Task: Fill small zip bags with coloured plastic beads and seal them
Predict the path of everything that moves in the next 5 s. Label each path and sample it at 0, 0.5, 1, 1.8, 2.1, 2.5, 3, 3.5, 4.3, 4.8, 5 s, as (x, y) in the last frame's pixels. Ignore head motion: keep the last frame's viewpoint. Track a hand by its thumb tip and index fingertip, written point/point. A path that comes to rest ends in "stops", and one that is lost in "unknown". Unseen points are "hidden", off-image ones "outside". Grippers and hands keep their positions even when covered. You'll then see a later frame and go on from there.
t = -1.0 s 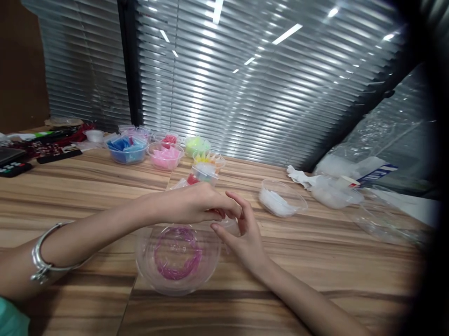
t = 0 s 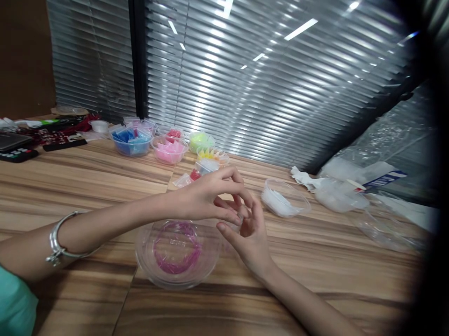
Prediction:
small clear plastic container: (236, 223) (232, 235) (230, 235) (226, 232) (229, 228) (230, 227) (239, 226) (231, 219) (228, 217) (224, 217) (225, 220)
left hand: (240, 223)/(253, 211) (237, 225)/(239, 228) (227, 213)/(234, 232) (190, 246)/(197, 252) (195, 267)/(201, 273) (201, 271)/(203, 279) (198, 261)/(200, 269) (207, 227)/(211, 238) (229, 210)/(233, 210) (228, 212)/(241, 217) (229, 211)/(241, 216)
right hand: (219, 224)/(239, 191) (219, 225)/(237, 192) (220, 224)/(235, 192) (217, 231)/(233, 198) (222, 227)/(234, 196) (222, 226)/(236, 197) (233, 220)/(243, 194) (225, 222)/(243, 194) (218, 224)/(239, 192) (216, 222)/(234, 191) (216, 222)/(233, 191)

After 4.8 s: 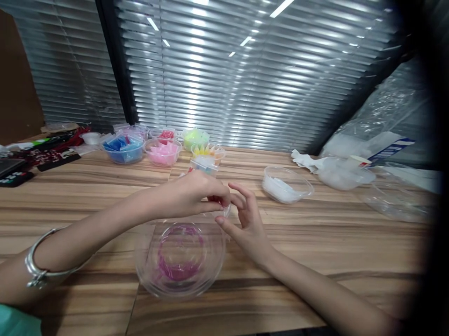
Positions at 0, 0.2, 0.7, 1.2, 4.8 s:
small clear plastic container: (223, 213) (224, 215) (223, 215) (223, 216) (228, 204)
right hand: (216, 218)/(230, 185) (216, 219)/(229, 185) (215, 219)/(228, 186) (215, 220)/(228, 186) (228, 195)/(233, 181)

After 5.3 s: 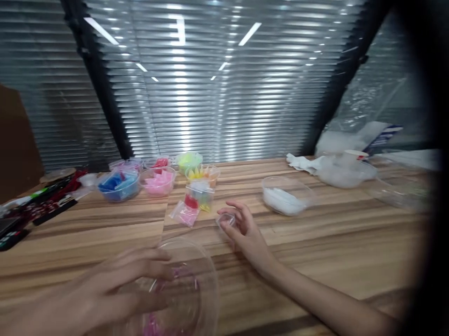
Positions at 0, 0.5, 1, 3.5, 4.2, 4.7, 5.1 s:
large clear bowl of purple beads: (170, 294) (185, 281) (207, 279) (214, 266) stops
small clear plastic container: (226, 226) (230, 218) (232, 224) (202, 217) (194, 214) (190, 213) (194, 221)
left hand: outside/(167, 293) outside/(178, 275) outside/(182, 249) (205, 228)/(205, 219) (204, 226)/(200, 216) stops
right hand: (224, 222)/(228, 205) (225, 217)/(230, 201) (227, 218)/(230, 205) (188, 289)/(190, 287) (196, 284)/(193, 286) unknown

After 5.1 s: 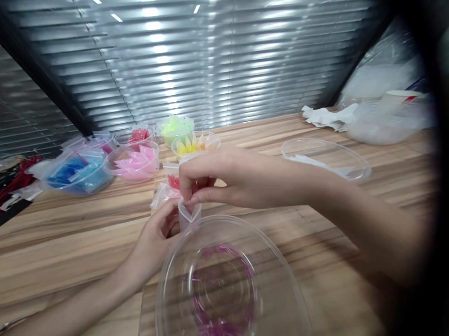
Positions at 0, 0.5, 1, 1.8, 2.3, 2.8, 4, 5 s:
small clear plastic container: (189, 216) (193, 216) (189, 210) (195, 215) (196, 213) (195, 213) (191, 203) (188, 198)
left hand: (201, 223)/(197, 205) (203, 227)/(199, 201) (201, 231)/(199, 208) (206, 232)/(204, 210) (204, 232)/(205, 215) (204, 228)/(203, 216) (204, 221)/(203, 205) (201, 222)/(198, 199)
right hand: (195, 196)/(198, 208) (192, 199)/(197, 212) (259, 191)/(282, 197) (202, 197)/(208, 203) (200, 200)/(210, 204) unknown

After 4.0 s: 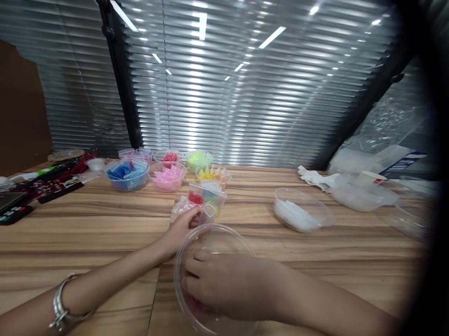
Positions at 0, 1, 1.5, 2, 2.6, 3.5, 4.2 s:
left hand: (215, 227)/(214, 217) (211, 228)/(209, 214) (213, 230)/(212, 217) (213, 230)/(212, 215) (212, 230)/(212, 218) (213, 230)/(214, 215) (210, 220)/(214, 207)
right hand: (193, 293)/(190, 284) (213, 249)/(211, 258) (218, 202)/(211, 211) (218, 207)/(211, 216) (211, 207)/(212, 213) (219, 210)/(212, 219) (211, 208)/(208, 218)

